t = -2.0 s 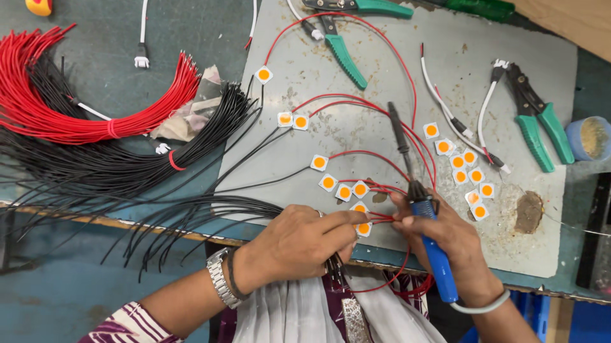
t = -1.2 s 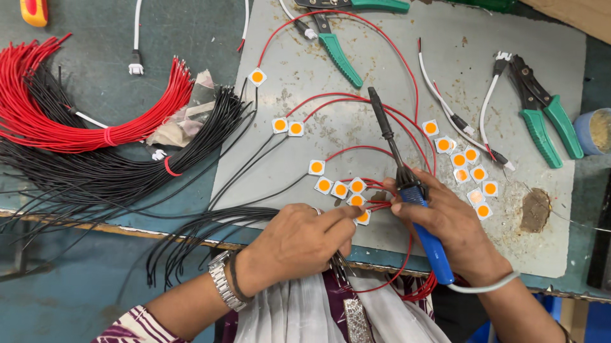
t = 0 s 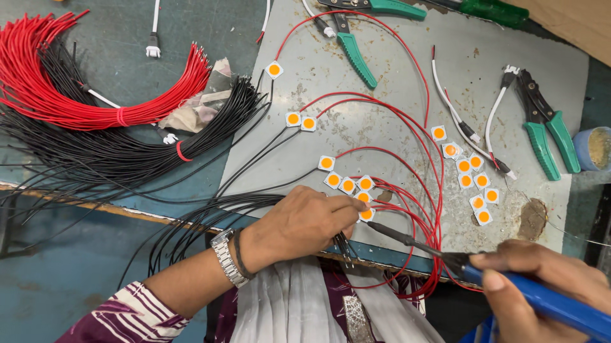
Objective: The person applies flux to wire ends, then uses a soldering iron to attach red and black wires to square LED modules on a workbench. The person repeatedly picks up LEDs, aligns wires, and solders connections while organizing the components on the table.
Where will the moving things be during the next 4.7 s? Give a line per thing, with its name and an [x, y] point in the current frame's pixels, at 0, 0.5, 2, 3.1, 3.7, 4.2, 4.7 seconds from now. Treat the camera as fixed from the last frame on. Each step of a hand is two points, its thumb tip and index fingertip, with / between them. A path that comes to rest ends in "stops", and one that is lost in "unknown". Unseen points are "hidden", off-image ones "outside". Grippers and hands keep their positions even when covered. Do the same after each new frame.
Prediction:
blue soldering iron: [482, 275] [455, 261] [472, 290] [471, 287] [489, 287] [541, 236] [432, 240]
small bunch of black wires: [253, 201] [253, 201] [256, 204] [255, 205] [256, 206] [256, 206] [209, 199]
square LED module: [367, 213] [367, 213] [367, 233] [368, 233] [368, 234] [372, 233] [294, 106]
square LED module: [366, 183] [366, 183] [366, 183] [366, 183] [366, 183] [366, 183] [376, 201]
left hand: [345, 228]/[348, 220] [345, 229]/[344, 221] [345, 255]/[346, 238] [346, 253]/[351, 239] [346, 254]/[353, 238] [347, 253]/[343, 241] [282, 130]/[275, 118]
right hand: [494, 274]/[495, 259] [455, 252]/[459, 240] [475, 285]/[476, 272] [471, 283]/[471, 270] [498, 284]/[496, 269] [552, 273]/[551, 245] [389, 255]/[420, 251]

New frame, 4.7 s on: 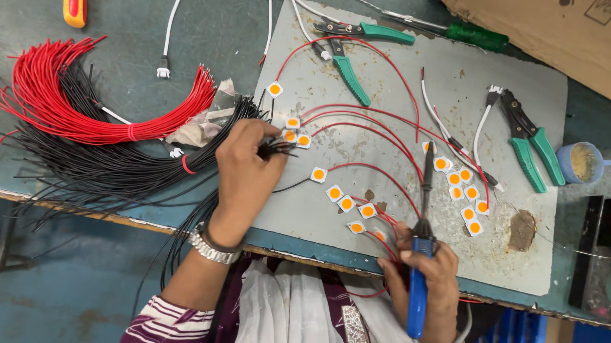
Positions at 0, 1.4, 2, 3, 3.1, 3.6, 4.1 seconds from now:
blue soldering iron: [421, 248] [391, 228] [384, 229] [512, 273] [523, 293] [444, 281] [430, 282]
small bunch of black wires: [212, 208] [252, 229] [252, 234] [241, 224] stops
square LED module: [292, 123] [293, 136] stops
square LED module: [356, 228] [356, 228] [366, 235] [345, 234] [343, 234] [336, 235] [337, 235]
square LED module: [368, 211] [362, 212] [352, 219] [361, 218] stops
square LED module: [334, 193] [317, 204] stops
square LED module: [347, 204] [340, 215] stops
left hand: [280, 145]/[274, 134] [331, 264]/[334, 257] [340, 266]/[331, 255] [330, 248]/[335, 237] [329, 249]/[336, 237] [326, 250]/[338, 234] [324, 250]/[337, 233]
right hand: [381, 263]/[409, 258] [384, 250]/[379, 239] [383, 252]/[371, 237] [532, 295]/[525, 260] [527, 295]/[518, 265] [444, 279]/[448, 260] [430, 283]/[431, 267]

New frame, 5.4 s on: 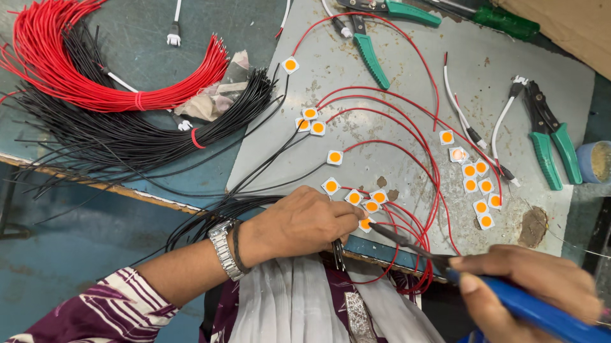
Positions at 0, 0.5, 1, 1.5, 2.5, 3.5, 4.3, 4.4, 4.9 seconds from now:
blue soldering iron: [468, 277] [450, 273] [494, 283] [442, 216] [439, 214] [436, 211] [447, 219] [466, 227] [527, 304]
small bunch of black wires: [250, 203] [249, 203] [248, 203] [251, 203] [261, 215] [259, 218] [265, 209] stops
left hand: [341, 236]/[353, 220] [341, 236]/[351, 222] [340, 237]/[351, 221] [341, 239]/[347, 225] [345, 226]/[361, 215] [340, 239]/[360, 230] [353, 235]/[355, 226] stops
right hand: [461, 273]/[464, 258] [451, 271]/[452, 258] [495, 267]/[491, 253] [408, 224]/[432, 220] [408, 227]/[425, 215] [405, 225]/[421, 216] [422, 227]/[435, 217] [448, 234]/[464, 218] [541, 298]/[527, 270]

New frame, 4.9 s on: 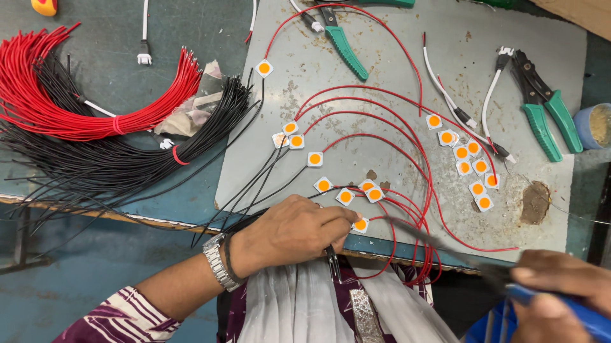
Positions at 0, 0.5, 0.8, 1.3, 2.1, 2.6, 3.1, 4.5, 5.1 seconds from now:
blue soldering iron: [520, 292] [452, 279] [443, 280] [448, 280] [451, 279] [438, 195] [476, 193] [404, 209] [396, 214]
small bunch of black wires: [248, 220] [247, 221] [246, 222] [245, 223] [246, 225] [241, 227] [319, 196] [252, 221] [247, 221]
square LED module: [360, 224] [360, 225] [360, 225] [360, 224] [361, 224] [361, 225] [357, 174] [349, 171] [349, 171]
square LED module: [374, 193] [374, 193] [374, 193] [374, 193] [374, 193] [374, 193] [396, 192] [358, 216] [358, 222]
left hand: [339, 240]/[341, 229] [337, 238]/[342, 226] [334, 241]/[333, 231] [333, 240]/[337, 230] [331, 244]/[339, 232] [335, 245]/[344, 231] [326, 205]/[331, 187] [344, 237]/[349, 233] [342, 236]/[337, 230]
right hand: [533, 284]/[519, 256] [453, 279]/[450, 266] [443, 278]/[443, 268] [449, 277]/[449, 263] [453, 279]/[453, 260] [403, 213]/[422, 203] [418, 210]/[454, 206] [388, 226]/[389, 218] [385, 236]/[384, 226]

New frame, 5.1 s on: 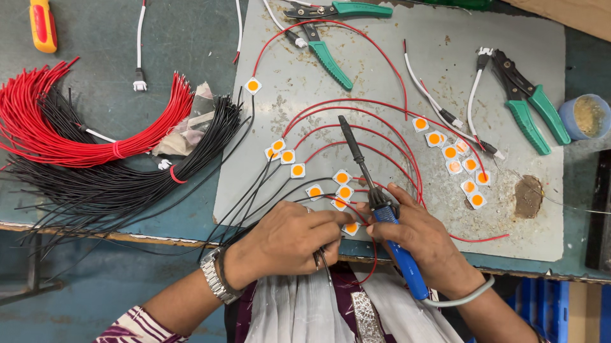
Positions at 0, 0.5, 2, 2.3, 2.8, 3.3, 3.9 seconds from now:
blue soldering iron: [385, 217] [384, 217] [429, 269] [405, 270] [414, 273] [404, 269] [481, 211]
small bunch of black wires: [241, 233] [237, 229] [310, 249] stops
left hand: [334, 242]/[328, 236] [330, 240]/[335, 227] [316, 242]/[327, 230] [316, 242]/[325, 234] [315, 242]/[322, 233] [318, 243]/[324, 232] [316, 243]/[337, 226]
right hand: [376, 240]/[372, 229] [379, 238]/[374, 230] [427, 266]/[428, 255] [400, 271]/[401, 260] [416, 269]/[416, 256] [398, 271]/[400, 260] [467, 236]/[470, 213]

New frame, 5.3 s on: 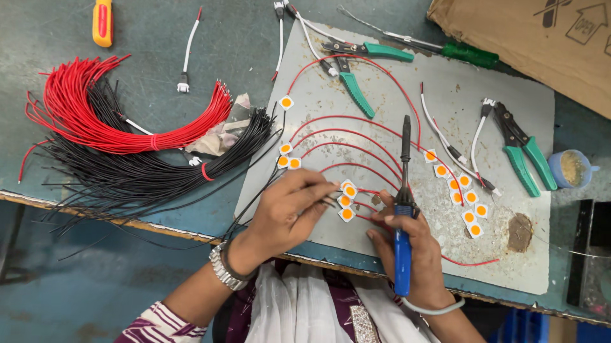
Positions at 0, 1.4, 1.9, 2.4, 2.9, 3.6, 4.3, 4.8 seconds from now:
blue soldering iron: [403, 215] [400, 223] [457, 249] [429, 280] [413, 275] [481, 289] outside hidden
small bunch of black wires: [327, 199] [338, 248] [337, 249] [336, 252] [336, 253] hidden hidden [337, 241]
square LED module: [347, 213] [354, 231] [350, 234] stops
left hand: [325, 200]/[335, 183] [334, 245]/[336, 232] [329, 247]/[336, 232] [324, 247]/[333, 234] [325, 250]/[334, 235] [327, 251]/[331, 237] [341, 251]/[350, 237] [329, 245]/[341, 232]
right hand: [370, 231]/[389, 218] [386, 238]/[390, 226] [444, 268]/[451, 239] [429, 278]/[426, 266] [405, 271]/[407, 263] [501, 285]/[498, 273] outside unknown

